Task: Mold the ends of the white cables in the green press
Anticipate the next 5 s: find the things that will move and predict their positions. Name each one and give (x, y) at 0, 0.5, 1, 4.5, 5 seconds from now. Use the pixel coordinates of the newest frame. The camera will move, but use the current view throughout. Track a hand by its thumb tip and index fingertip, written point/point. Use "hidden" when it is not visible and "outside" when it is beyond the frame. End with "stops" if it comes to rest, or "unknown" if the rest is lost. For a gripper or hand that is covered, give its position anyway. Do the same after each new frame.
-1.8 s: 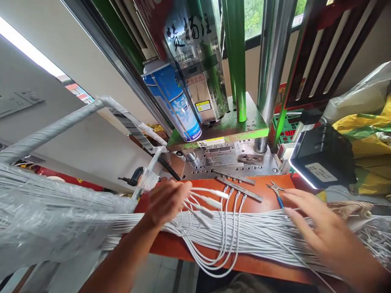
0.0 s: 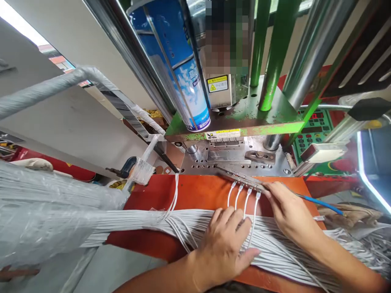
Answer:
bunch of four white cables: (242, 203) (215, 179) (220, 178) hidden hidden
left hand: (262, 254)/(252, 225) (236, 153)/(232, 159) (224, 152)/(229, 144) unknown

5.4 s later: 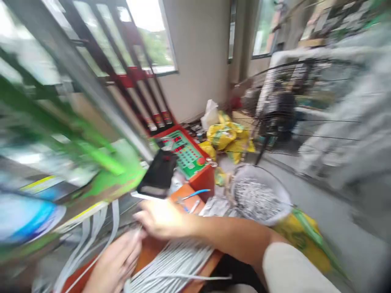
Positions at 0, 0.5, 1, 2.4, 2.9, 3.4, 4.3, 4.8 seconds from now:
bunch of four white cables: hidden (120, 284) (123, 285) (125, 280) (120, 282) (125, 271) (127, 276) (126, 288)
right hand: (143, 215)/(146, 213) (158, 220)/(161, 221) (155, 223)/(161, 225) (152, 221)/(158, 222) (150, 227)/(158, 228) (153, 220)/(159, 220) (152, 222)/(158, 223) (151, 225)/(156, 228)

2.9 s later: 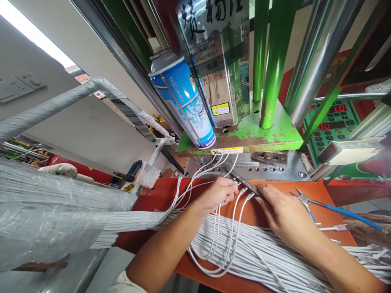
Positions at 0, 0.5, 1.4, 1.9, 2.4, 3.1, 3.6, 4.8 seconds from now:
metal jig bar: (247, 185) (247, 181) (247, 185) (246, 187) (243, 187) (238, 187) (248, 192) (248, 193)
bunch of four white cables: (206, 169) (206, 169) (206, 169) (206, 169) (206, 169) (206, 169) (227, 165) (227, 156)
bunch of four white cables: (227, 220) (230, 213) (230, 218) (229, 227) (230, 232) (230, 247) (235, 223) (235, 223)
left hand: (241, 186)/(237, 192) (229, 172)/(228, 182) (234, 179)/(228, 192) (234, 181)/(230, 188) (235, 191)/(231, 196) (249, 211)/(243, 213) (229, 170)/(220, 165) (231, 166)/(222, 155)
right hand: (258, 197)/(262, 203) (262, 194)/(263, 197) (261, 194)/(260, 197) (259, 196)/(258, 201) (257, 200)/(255, 202) (255, 199)/(253, 197) (255, 198)/(253, 194) unknown

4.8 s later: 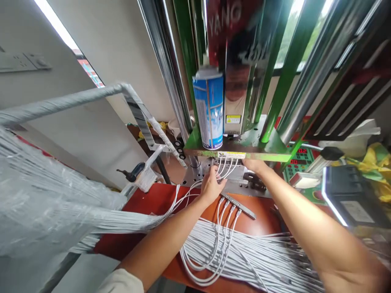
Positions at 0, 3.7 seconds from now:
bunch of four white cables: (225, 228) (222, 188)
left hand: (226, 181)/(220, 170) (227, 172)/(230, 168)

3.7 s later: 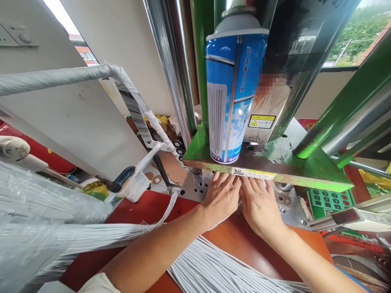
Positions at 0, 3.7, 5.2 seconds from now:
metal jig bar: hidden (272, 240) (254, 226)
bunch of four white cables: hidden outside (232, 286)
left hand: (238, 188)/(241, 182) outside (265, 245)/(254, 259)

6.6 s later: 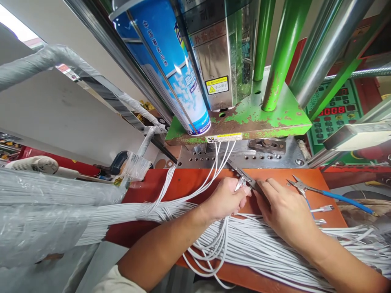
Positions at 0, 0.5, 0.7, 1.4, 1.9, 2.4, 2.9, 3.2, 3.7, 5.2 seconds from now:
metal jig bar: (244, 176) (249, 173) (248, 174) (246, 174) (244, 175) (243, 174) (249, 181) (241, 178) (237, 179) (243, 190)
bunch of four white cables: (218, 165) (218, 165) (218, 165) (218, 165) (218, 165) (218, 165) (218, 165) (218, 165) (218, 165) (219, 155)
bunch of four white cables: (224, 226) (226, 223) (227, 223) (228, 218) (227, 217) (230, 212) (228, 214) (231, 210) (232, 217) (231, 217)
left hand: (253, 189)/(246, 201) (242, 179)/(239, 187) (245, 181)/(239, 193) (235, 174)/(234, 183) (238, 172)/(237, 183) (232, 171)/(229, 181) (233, 164)/(232, 177) (254, 244)/(252, 236) (221, 185)/(220, 191) (231, 128)/(233, 139)
right hand: (260, 191)/(259, 192) (261, 186)/(261, 186) (258, 188)/(257, 188) (259, 187)/(259, 185) (257, 191)/(256, 188) (261, 188)/(260, 185) (257, 193)/(254, 188) (256, 188)/(256, 186) (254, 190)/(249, 186) unknown

